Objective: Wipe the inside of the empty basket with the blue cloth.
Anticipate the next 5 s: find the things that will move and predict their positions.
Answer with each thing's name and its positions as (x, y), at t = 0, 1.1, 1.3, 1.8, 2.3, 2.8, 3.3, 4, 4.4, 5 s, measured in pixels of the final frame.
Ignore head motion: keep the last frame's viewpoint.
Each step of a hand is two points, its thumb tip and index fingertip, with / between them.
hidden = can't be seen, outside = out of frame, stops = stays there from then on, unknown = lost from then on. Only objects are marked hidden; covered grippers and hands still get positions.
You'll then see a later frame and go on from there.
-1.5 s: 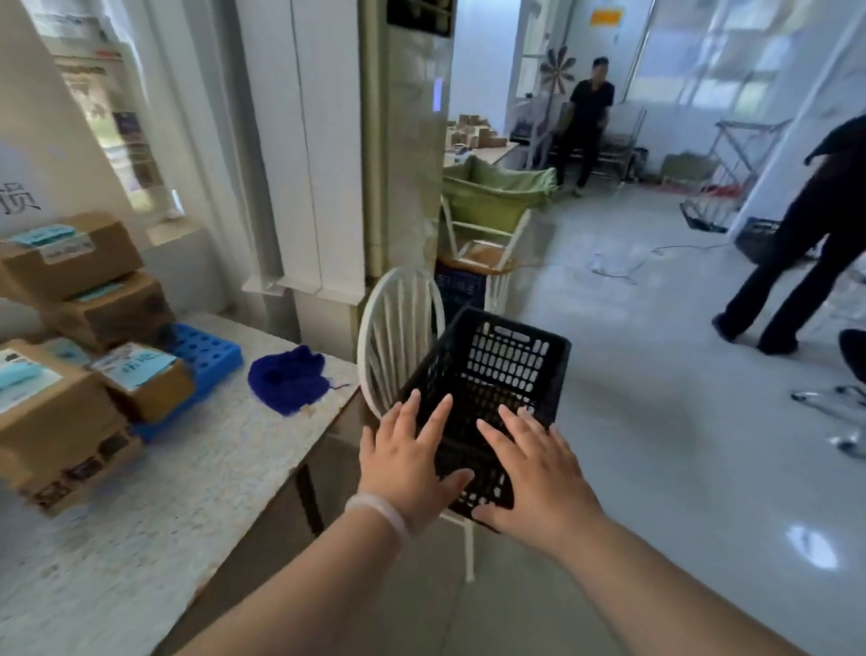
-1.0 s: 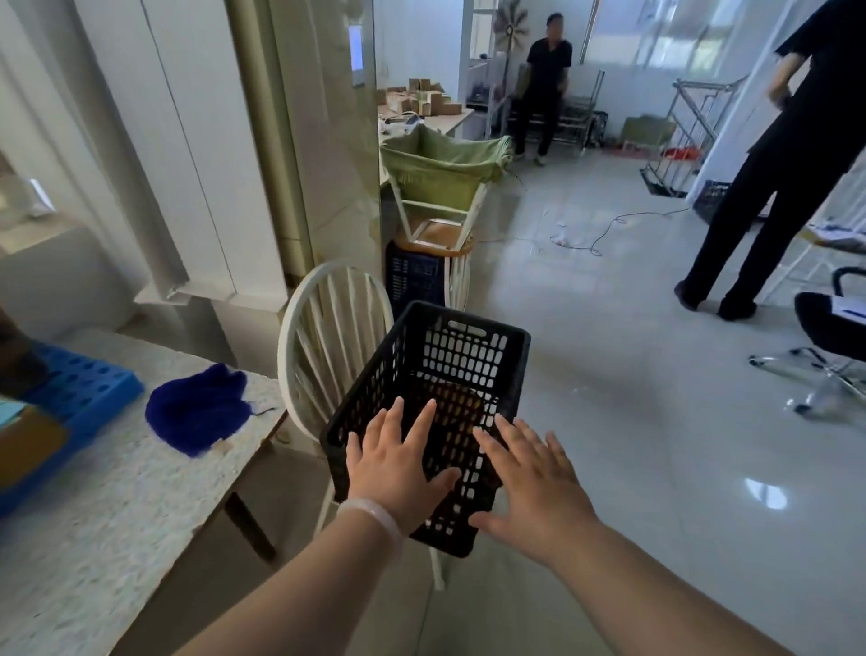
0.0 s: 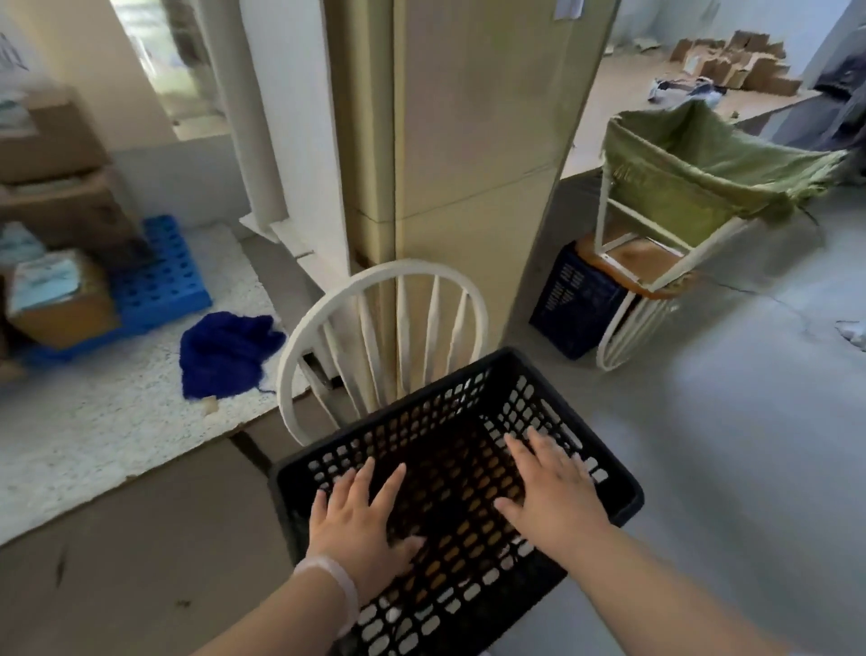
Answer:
black plastic basket: (453, 507) (462, 509) (464, 511) (407, 550) outside outside outside outside outside outside
left hand: (420, 524)/(396, 452) (345, 550)/(273, 548) (348, 555)/(322, 568) (228, 625)/(206, 629) outside outside outside outside outside outside
right hand: (496, 489)/(511, 423) (552, 446)/(563, 392) (552, 442)/(557, 405) (504, 468)/(516, 431) (254, 567)/(299, 485) outside outside outside outside outside

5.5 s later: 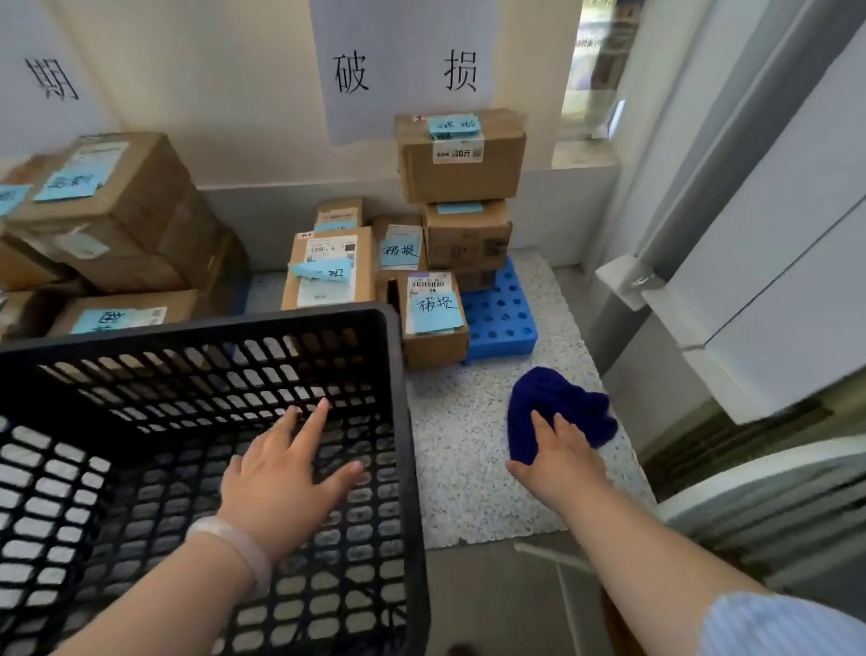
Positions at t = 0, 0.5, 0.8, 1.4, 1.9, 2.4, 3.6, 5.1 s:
blue cloth: (558, 413) (557, 403) (536, 426) (275, 375) (28, 476) outside outside outside
left hand: (360, 454)/(322, 390) (354, 446)/(310, 400) (351, 447)/(313, 398) (229, 389)/(215, 322) (20, 437)/(42, 375) outside outside outside
right hand: (504, 455)/(539, 405) (520, 442)/(521, 389) (548, 405)/(545, 393) (299, 323)/(297, 324) (39, 436)/(63, 408) outside/(15, 351) outside outside

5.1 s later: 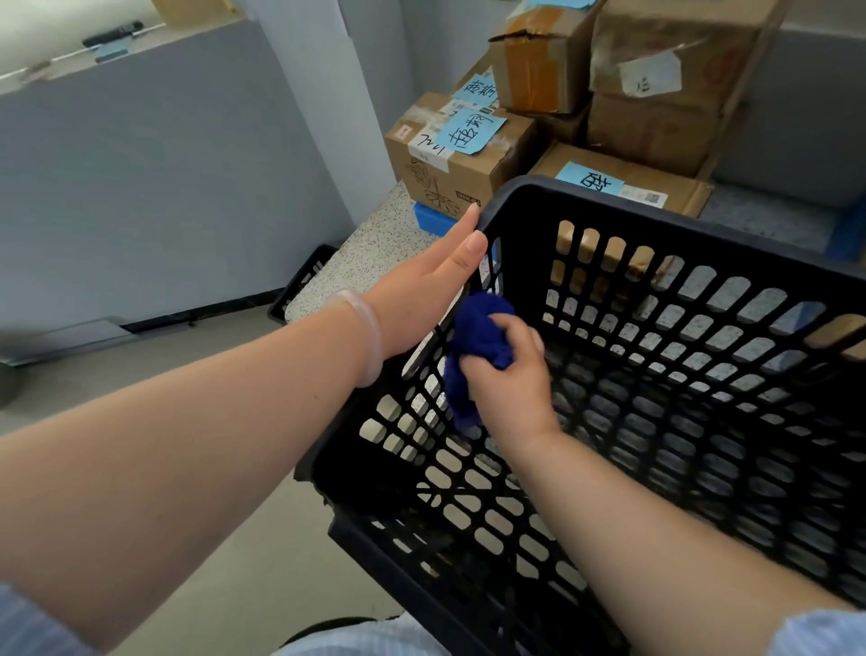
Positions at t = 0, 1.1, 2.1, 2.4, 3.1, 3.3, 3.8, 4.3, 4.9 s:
blue cloth: (476, 354) (468, 428) (418, 478) (513, 382) (673, 368) (740, 392) outside outside (552, 271)
left hand: (480, 228)/(479, 201) (482, 230)/(481, 198) (492, 240)/(480, 199) (495, 246)/(481, 203) (536, 274)/(539, 202) (595, 245)/(619, 176) unknown
right hand: (468, 353)/(473, 324) (478, 417)/(469, 391) (405, 474)/(402, 451) (515, 342)/(520, 337) (694, 339)/(721, 330) (786, 367)/(808, 368) outside (863, 361)/outside (521, 271)/(527, 254)

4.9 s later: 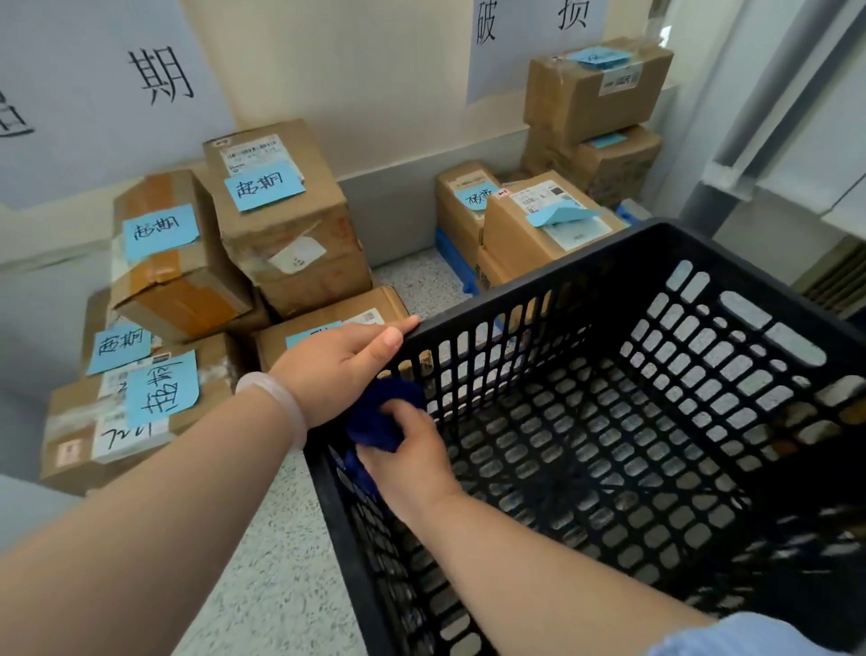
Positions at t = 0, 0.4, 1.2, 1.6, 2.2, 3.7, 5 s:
blue cloth: (379, 422) (389, 445) (625, 311) (567, 355) (395, 447) (716, 340) (821, 439)
left hand: (401, 327)/(424, 316) (398, 334)/(422, 314) (411, 339)/(433, 308) (407, 338)/(431, 315) (409, 333)/(421, 312) (706, 318)/(697, 275) (797, 453)/(836, 442)
right hand: (358, 446)/(349, 430) (414, 467)/(387, 450) (609, 324)/(619, 305) (538, 370)/(548, 356) (399, 459)/(385, 435) (748, 305)/(708, 286) (783, 258)/(747, 278)

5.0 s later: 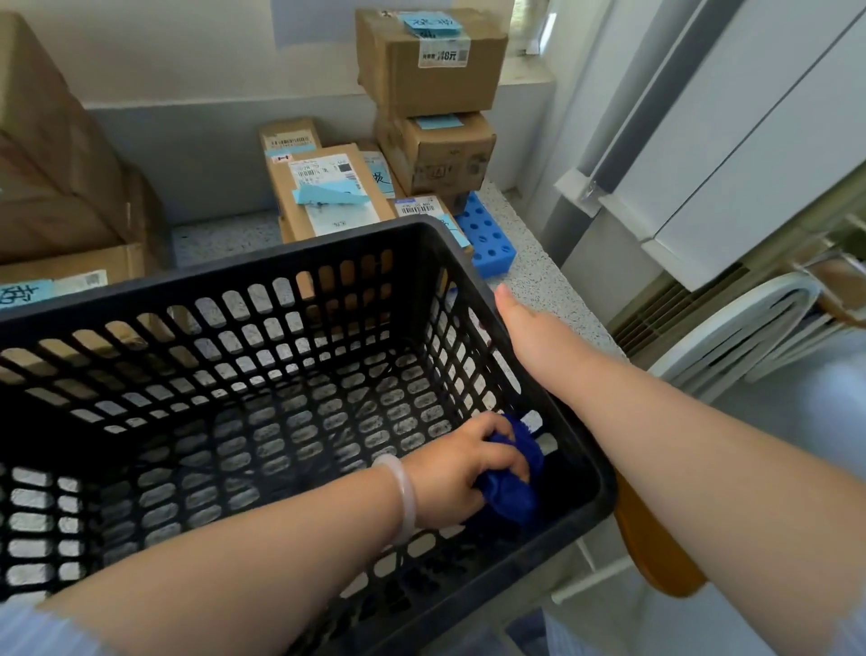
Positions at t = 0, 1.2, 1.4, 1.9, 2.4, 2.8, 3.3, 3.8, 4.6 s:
blue cloth: (511, 469) (495, 436) (513, 478) (428, 363) (463, 420) (514, 484) (469, 464) (322, 451) outside
left hand: (487, 481)/(522, 474) (489, 463)/(508, 446) (502, 494)/(519, 477) (399, 338)/(402, 316) (461, 423)/(466, 388) (497, 495)/(527, 469) (453, 452)/(470, 411) (281, 394)/(301, 373) outside
right hand: (497, 281)/(494, 296) (492, 282)/(481, 295) (494, 283)/(481, 296) (497, 282)/(485, 286) (491, 286)/(481, 295) (495, 286)/(486, 303) (484, 291)/(486, 271) (287, 448)/(289, 359) (65, 653)/(50, 650)

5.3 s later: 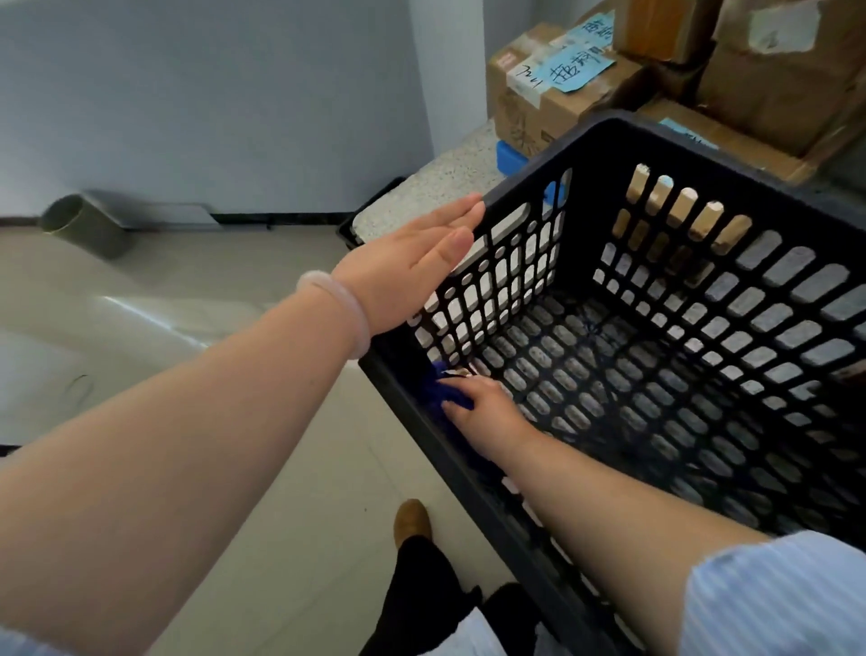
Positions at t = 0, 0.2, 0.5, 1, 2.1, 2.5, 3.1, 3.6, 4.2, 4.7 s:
blue cloth: (447, 399) (444, 407) (435, 404) (492, 468) (576, 557) (551, 532) outside outside (782, 652) (597, 307)
left hand: (464, 232)/(481, 207) (467, 236)/(481, 209) (466, 234)/(479, 208) (471, 233)/(485, 203) (471, 235)/(487, 202) (470, 235)/(485, 200) (469, 239)/(482, 197) (469, 240)/(479, 197) (497, 279)/(496, 203) (499, 235)/(510, 168)
right hand: (440, 405)/(431, 384) (433, 391)/(426, 373) (437, 421)/(419, 381) (481, 458)/(464, 440) (550, 538)/(533, 515) (543, 535)/(537, 493) outside outside (787, 627)/(721, 537) (584, 316)/(618, 265)

